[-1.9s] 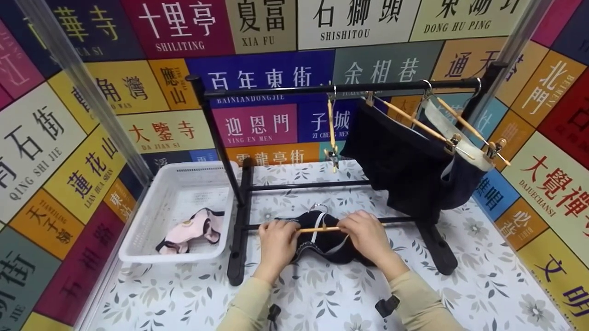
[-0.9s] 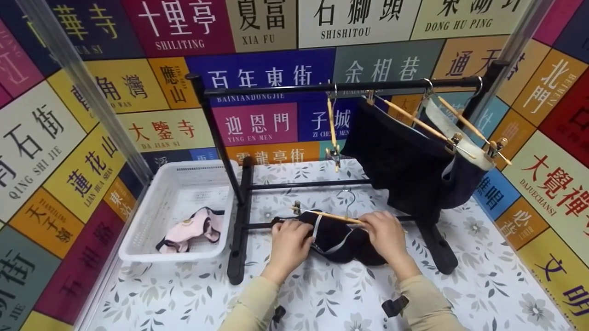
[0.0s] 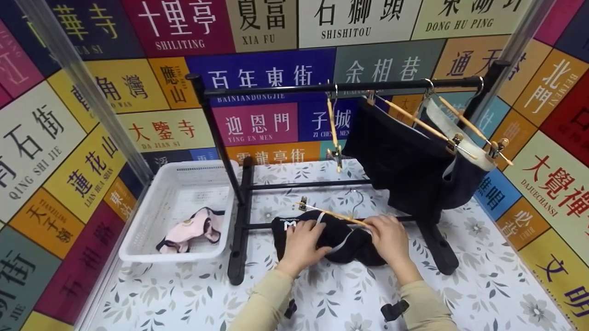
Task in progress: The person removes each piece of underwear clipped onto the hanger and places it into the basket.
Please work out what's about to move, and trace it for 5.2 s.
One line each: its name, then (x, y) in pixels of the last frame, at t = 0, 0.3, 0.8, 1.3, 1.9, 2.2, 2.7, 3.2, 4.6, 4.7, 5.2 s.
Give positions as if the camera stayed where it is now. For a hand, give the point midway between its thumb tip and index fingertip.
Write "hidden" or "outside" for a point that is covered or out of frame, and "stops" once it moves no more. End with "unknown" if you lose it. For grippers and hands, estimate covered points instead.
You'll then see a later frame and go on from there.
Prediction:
left hand: (333, 230) (335, 231) (336, 231) (337, 235) (335, 236) (333, 238) (331, 243) (326, 244) (322, 238) (322, 237) (316, 229)

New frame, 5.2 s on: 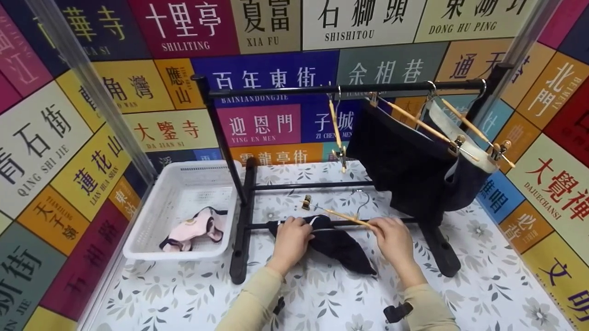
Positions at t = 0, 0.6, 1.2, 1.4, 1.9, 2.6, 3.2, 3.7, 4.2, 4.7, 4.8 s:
wooden clip hanger: (355, 221) (357, 221) (360, 221) (361, 219) (365, 217) (368, 216) (369, 214) (375, 210) (378, 205) (379, 200) (380, 199)
black underwear with white M logo: (329, 241) (320, 238) (308, 235) (298, 228) (284, 216) (255, 201) (223, 191) (197, 191) (188, 195) (194, 219) (195, 222)
left hand: (318, 229) (310, 220) (296, 208) (288, 203) (271, 191) (237, 177) (201, 172) (169, 173) (157, 181) (176, 195) (180, 197)
right hand: (374, 220) (376, 221) (379, 220) (380, 220) (384, 218) (387, 216) (390, 214) (394, 210) (398, 205) (399, 201) (400, 200)

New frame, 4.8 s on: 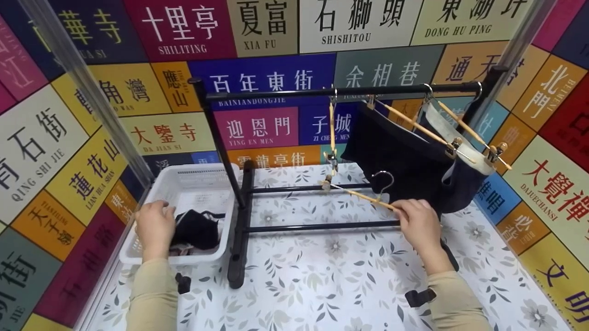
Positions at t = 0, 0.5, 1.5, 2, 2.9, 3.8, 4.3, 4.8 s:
wooden clip hanger: (377, 201) (380, 195) (389, 175) (391, 163) (392, 142) (389, 126) (382, 121) (374, 123)
left hand: (177, 201) (189, 207) (213, 209) (232, 213) (257, 223) (268, 229) (275, 231) (283, 235)
right hand: (398, 202) (401, 196) (410, 177) (412, 165) (413, 144) (412, 129) (405, 122) (395, 125)

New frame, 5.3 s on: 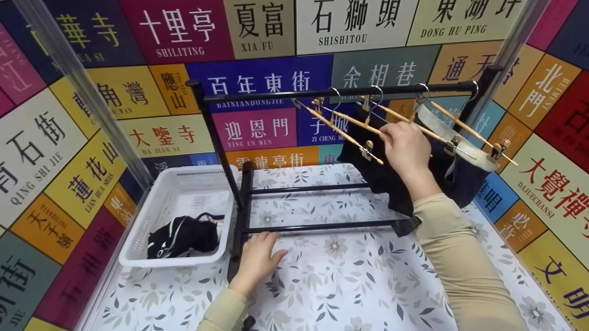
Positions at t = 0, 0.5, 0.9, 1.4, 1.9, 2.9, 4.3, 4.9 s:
wooden clip hanger: (402, 118) (402, 118) (402, 118) (402, 118) (402, 118) (402, 118) (414, 126) (420, 121)
black underwear with gray trim: (383, 172) (383, 172) (383, 172) (383, 172) (383, 172) (383, 172) (402, 172) (410, 170)
left hand: (289, 237) (299, 236) (305, 236) (315, 232) (321, 231) (334, 232) (349, 222) (354, 214)
right hand: (387, 128) (389, 129) (389, 129) (403, 122) (425, 117) (434, 129) (444, 133) (451, 129)

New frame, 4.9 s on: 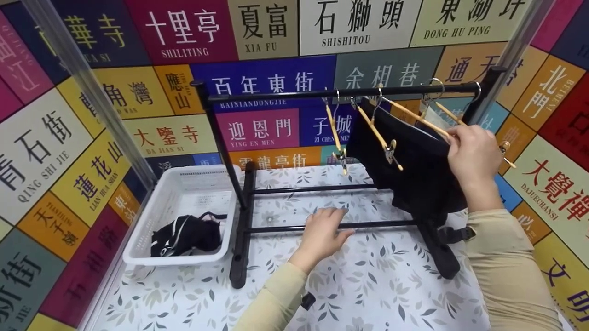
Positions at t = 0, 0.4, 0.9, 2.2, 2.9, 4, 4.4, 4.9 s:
wooden clip hanger: (421, 120) (422, 133) (411, 151) (369, 186) (355, 198) (345, 212) (339, 216) (333, 222)
black underwear with gray trim: (411, 168) (409, 179) (401, 190) (365, 209) (353, 217) (344, 226) (339, 228) (332, 233)
left hand: (356, 214) (355, 207) (350, 202) (322, 183) (310, 181) (299, 202) (293, 209) (289, 216)
right hand: (454, 130) (456, 144) (443, 160) (400, 192) (388, 202) (377, 210) (370, 212) (362, 216)

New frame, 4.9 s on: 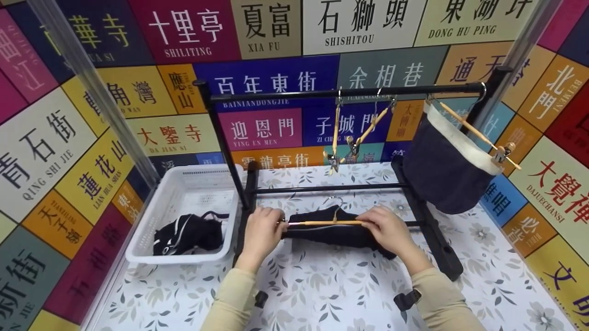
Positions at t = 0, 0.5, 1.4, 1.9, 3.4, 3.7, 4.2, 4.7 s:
wooden clip hanger: (334, 222) (331, 226) (327, 227) (325, 226) (323, 225) stops
left hand: (291, 216) (289, 221) (286, 219) (283, 218) (288, 212) (296, 215) (305, 219) (305, 222)
right hand: (364, 217) (360, 220) (356, 221) (354, 221) stops

